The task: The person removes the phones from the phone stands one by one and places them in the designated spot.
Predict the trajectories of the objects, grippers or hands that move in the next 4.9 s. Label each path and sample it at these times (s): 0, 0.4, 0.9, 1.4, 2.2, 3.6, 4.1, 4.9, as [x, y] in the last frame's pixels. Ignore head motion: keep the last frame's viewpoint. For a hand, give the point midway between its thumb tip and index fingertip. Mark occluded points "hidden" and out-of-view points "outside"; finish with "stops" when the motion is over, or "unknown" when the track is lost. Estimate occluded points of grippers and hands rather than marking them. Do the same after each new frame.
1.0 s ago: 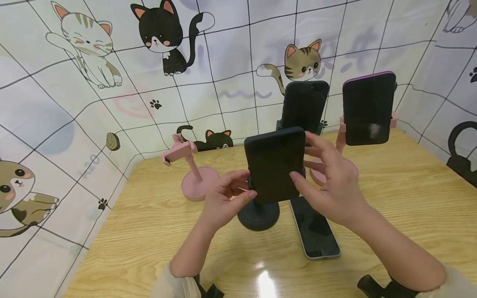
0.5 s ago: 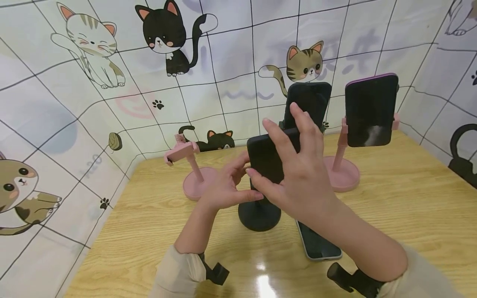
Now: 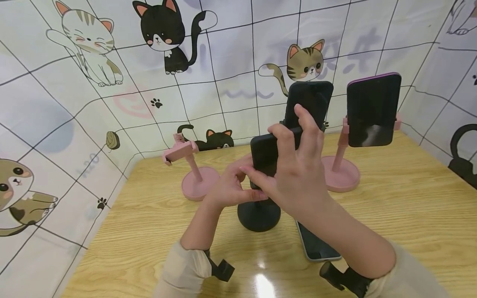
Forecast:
black smartphone: [274, 163] [275, 163] [274, 165] [275, 167] [278, 171] hidden [359, 202] [366, 224]
black phone stand: [259, 200] [259, 200] [258, 199] [257, 200] [256, 201] [261, 200] [262, 200] [251, 173]
left hand: [275, 177] [274, 186] [274, 184] [272, 183] [269, 185] [275, 180] [277, 178] [262, 151]
right hand: [262, 150] [265, 149] [265, 151] [266, 154] [268, 158] unknown

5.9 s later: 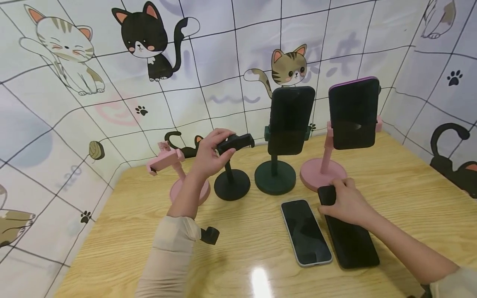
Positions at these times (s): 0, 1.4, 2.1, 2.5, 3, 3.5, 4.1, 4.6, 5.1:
black phone stand: [230, 168] [225, 171] [222, 169] [222, 169] [221, 168] [224, 165] stops
left hand: [238, 142] [231, 143] [230, 143] [229, 143] [227, 145] [245, 167] [270, 142] [272, 130] [277, 133]
right hand: [329, 198] [323, 202] [321, 205] [321, 205] [321, 205] [315, 193] [307, 146] [307, 131] [308, 132]

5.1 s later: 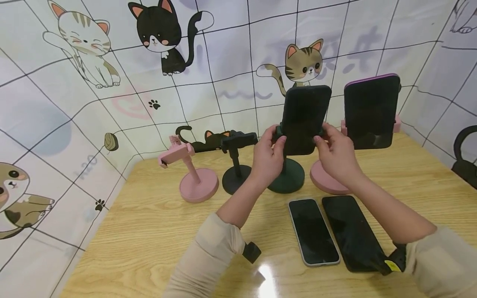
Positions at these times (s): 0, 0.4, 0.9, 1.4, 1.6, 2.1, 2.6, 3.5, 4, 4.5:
smartphone in dark blue case: [304, 120] [307, 124] [299, 125] [289, 133] [281, 140] [268, 163] [273, 171] stops
dark green phone stand: [286, 163] [287, 164] [282, 168] [274, 178] [267, 188] [256, 205] [259, 210] [257, 211] [255, 212] [253, 212]
left hand: [288, 131] [290, 136] [283, 139] [270, 148] [261, 157] [248, 181] [254, 188] [254, 190] [250, 187] [263, 180]
right hand: [321, 130] [321, 136] [314, 137] [305, 147] [297, 156] [283, 176] [286, 185] [288, 188] [292, 176] [269, 173]

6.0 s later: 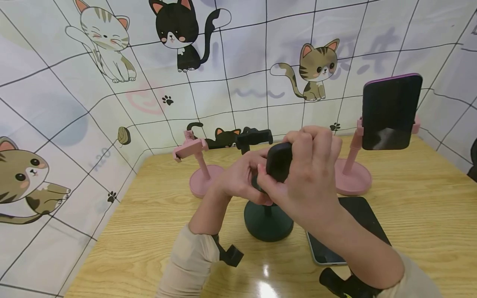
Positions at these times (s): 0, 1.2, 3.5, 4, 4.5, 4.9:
smartphone in dark blue case: [283, 170] [281, 167] hidden hidden hidden [386, 251]
dark green phone stand: [268, 208] [267, 208] [270, 207] [269, 208] [272, 204] [279, 194]
left hand: [279, 194] [280, 191] [286, 178] [288, 181] [294, 176] [302, 166]

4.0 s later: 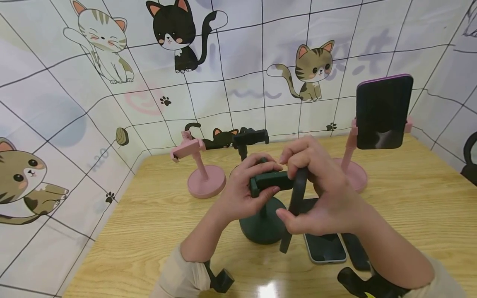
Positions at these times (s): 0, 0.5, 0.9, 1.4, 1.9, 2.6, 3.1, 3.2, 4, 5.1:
smartphone in dark blue case: hidden hidden [379, 247] [411, 246] [417, 244] [415, 242] [410, 238] [407, 236] [402, 230] [400, 228]
dark green phone stand: [265, 207] [267, 203] [274, 193] [290, 166] [293, 161] [294, 161] [291, 159] stops
left hand: [282, 180] [289, 175] [296, 166] [308, 145] [316, 138] [320, 141] [321, 131] [321, 130] [317, 126] [315, 127]

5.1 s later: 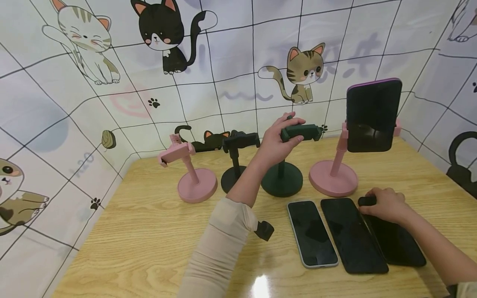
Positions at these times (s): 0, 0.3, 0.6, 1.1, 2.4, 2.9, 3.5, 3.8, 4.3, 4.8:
smartphone in purple case: [373, 116] [373, 116] [373, 116] [373, 116] [372, 116] [376, 119] [374, 120] [378, 119] [373, 123] [354, 136]
pink phone stand with rimmed base: [338, 160] [338, 160] [338, 160] [338, 160] [345, 164] [344, 165] [344, 167] [347, 164] [338, 180] [311, 200]
left hand: [306, 130] [306, 129] [304, 129] [296, 136] [351, 129] [356, 132] [355, 133] [357, 132] [352, 141] [329, 164]
right hand: [368, 203] [367, 203] [368, 202] [370, 201] [396, 121] [397, 125] [393, 128] [396, 126] [395, 129] [369, 144]

